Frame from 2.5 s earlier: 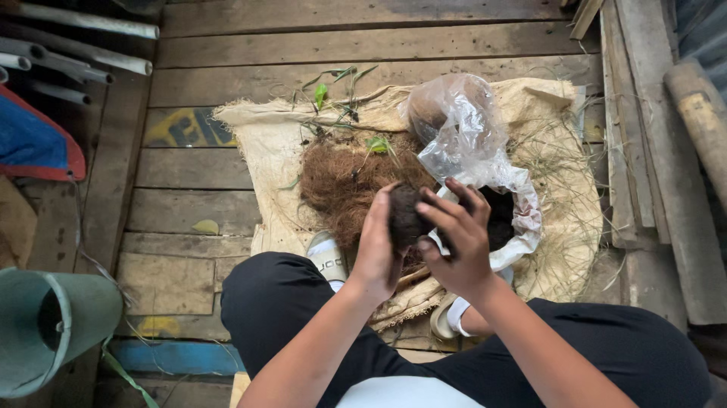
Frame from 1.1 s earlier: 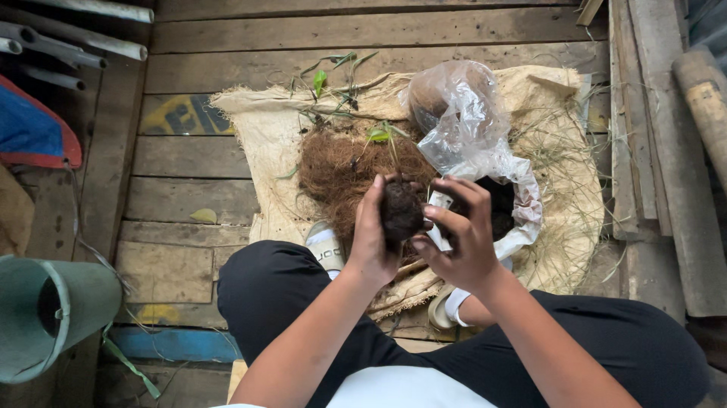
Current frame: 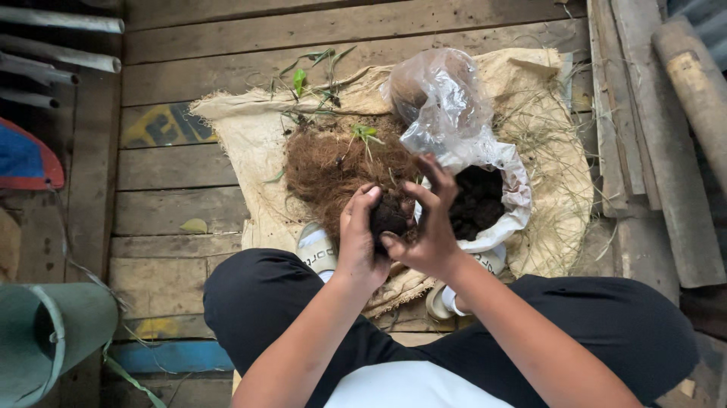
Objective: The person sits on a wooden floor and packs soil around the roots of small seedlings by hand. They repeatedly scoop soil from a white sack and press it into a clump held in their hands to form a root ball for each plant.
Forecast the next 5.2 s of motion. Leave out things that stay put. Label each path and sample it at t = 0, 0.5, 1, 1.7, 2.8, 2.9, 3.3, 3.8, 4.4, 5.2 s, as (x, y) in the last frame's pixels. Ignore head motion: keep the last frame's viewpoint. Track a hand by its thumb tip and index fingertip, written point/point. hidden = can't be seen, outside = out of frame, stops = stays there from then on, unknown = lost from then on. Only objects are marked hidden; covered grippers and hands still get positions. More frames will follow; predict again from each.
seedling with dark soil root ball: (389, 219) (390, 213) (391, 204) (384, 209) (386, 219) (386, 220) (390, 205) (377, 214) (371, 197) (385, 202)
left hand: (374, 191)/(379, 189) (355, 182)/(389, 185) (355, 191)/(384, 174) (357, 173)/(383, 177) (373, 175)/(389, 188) (377, 176)/(389, 188) (380, 175)/(388, 166) (371, 177)/(372, 178) (351, 172)/(362, 159) (379, 177)/(375, 163)
right hand: (380, 233)/(407, 184) (386, 239)/(401, 185) (409, 223)/(399, 175) (403, 216)/(403, 163) (426, 214)/(410, 166) (426, 213)/(410, 166) (435, 211)/(418, 162) (440, 208)/(420, 161) (453, 202)/(431, 156) (501, 138)/(477, 124)

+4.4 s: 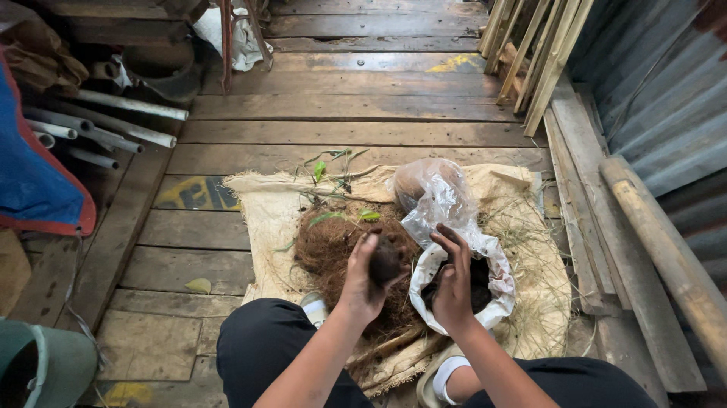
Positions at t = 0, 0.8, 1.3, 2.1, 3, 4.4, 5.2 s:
seedling with dark soil root ball: (384, 264) (393, 270) (379, 249) (389, 263) (391, 262) (381, 263) (383, 263)
left hand: (371, 241)/(378, 235) (391, 249)/(387, 240) (370, 219)/(375, 231) (386, 233)/(387, 243) (388, 231)/(390, 241) (371, 230)/(380, 241) (373, 230)/(382, 240)
right hand: (450, 269)/(433, 235) (485, 228)/(467, 217) (461, 264)/(468, 250) (452, 281)/(453, 258) (460, 262)/(468, 245) (447, 276)/(462, 269) (451, 252)/(459, 266)

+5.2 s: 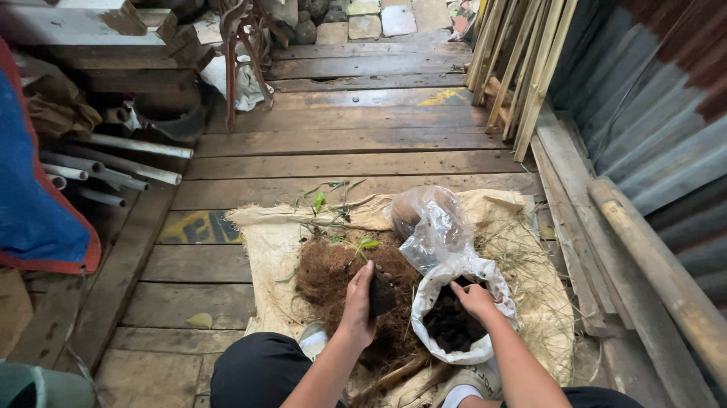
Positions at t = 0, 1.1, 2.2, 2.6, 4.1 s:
left hand: (370, 263)/(379, 273) (354, 257)/(372, 264) (365, 268)/(372, 262) (367, 271)/(374, 271) (404, 293)/(393, 284)
right hand: (449, 281)/(458, 295) (445, 271)/(453, 283) (423, 273)/(424, 262) (422, 271)/(421, 258) (405, 305)/(402, 274)

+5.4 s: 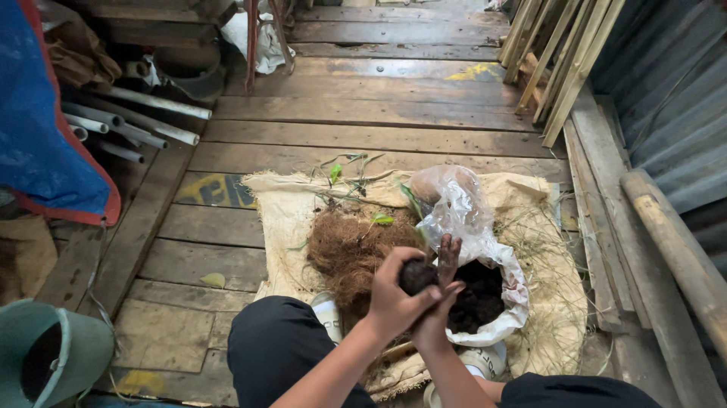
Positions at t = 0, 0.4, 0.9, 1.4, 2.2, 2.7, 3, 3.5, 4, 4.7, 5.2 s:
seedling with dark soil root ball: (417, 278) (419, 275) (419, 274) (426, 275) (428, 289) (425, 287) (423, 289) (414, 287) (414, 289) stops
left hand: (444, 292)/(420, 258) (411, 273)/(414, 242) (408, 272)/(421, 251) (409, 286)/(426, 247) (433, 296)/(437, 261) (432, 289)/(435, 263) (424, 284)/(429, 268) (404, 268)/(417, 254) (404, 273)/(423, 250) (398, 257)/(411, 262) (403, 268)/(417, 272)
right hand: (464, 287)/(453, 244) (452, 281)/(426, 250) (442, 273)/(420, 258) (433, 286)/(422, 259) (448, 270)/(426, 269) (441, 276)/(425, 274) (454, 276)/(422, 264) (440, 273)/(410, 256) (426, 274)/(412, 266) (470, 279)/(458, 252) (469, 282)/(456, 248)

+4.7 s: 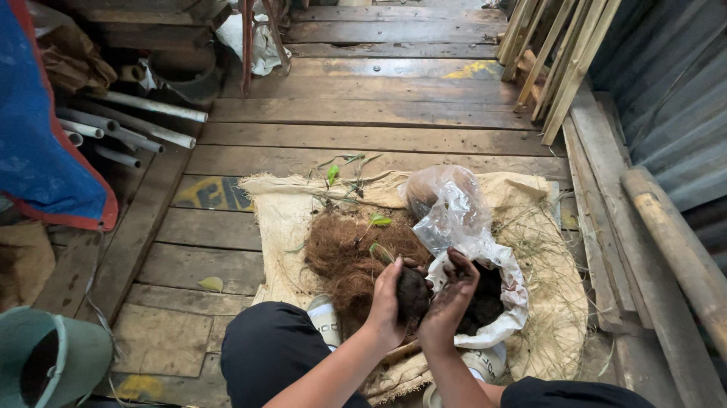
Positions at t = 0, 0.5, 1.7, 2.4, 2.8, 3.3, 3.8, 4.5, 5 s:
left hand: (398, 261)/(411, 266) (402, 272)/(416, 276) (406, 266)/(418, 278) (409, 270)/(418, 281) (404, 261)/(415, 274) (410, 266)/(418, 275) (415, 273)/(417, 268) (408, 265)/(413, 269) (411, 266)/(421, 271)
right hand: (470, 283)/(458, 256) (468, 288)/(455, 253) (467, 276)/(437, 250) (471, 276)/(449, 252) (456, 283)/(438, 253) (439, 275)/(437, 255) (464, 263)/(454, 245) (468, 274)/(453, 248) (475, 268)/(461, 246)

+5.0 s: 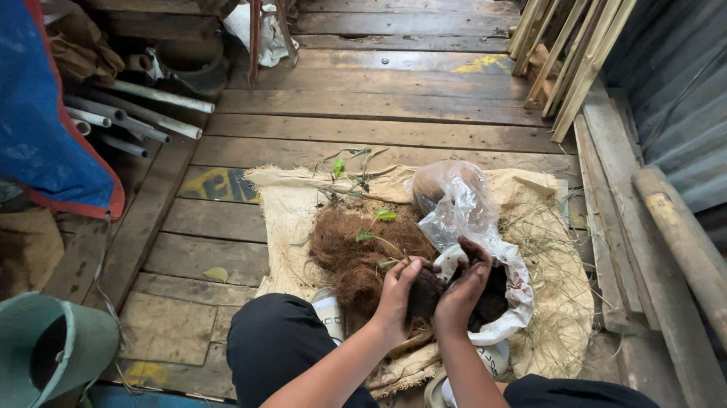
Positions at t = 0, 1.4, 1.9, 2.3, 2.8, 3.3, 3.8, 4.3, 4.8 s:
seedling with dark soil root ball: (424, 292) (423, 285) (407, 284) (425, 277) (416, 289) (426, 282) (424, 285) (426, 287) (432, 285)
left hand: (417, 262)/(427, 268) (423, 264)/(417, 254) (383, 244)/(406, 257) (411, 255)/(422, 257) (405, 257)/(411, 263) (410, 259)/(426, 263) (416, 252)/(422, 257) (421, 258)/(426, 269) (428, 262)/(433, 259)
right hand: (483, 266)/(469, 244) (491, 267)/(475, 242) (410, 298)/(414, 259) (444, 287)/(440, 252) (446, 290)/(436, 255) (482, 263)/(458, 240) (491, 271)/(467, 246) (437, 296)/(436, 251) (513, 264)/(484, 237)

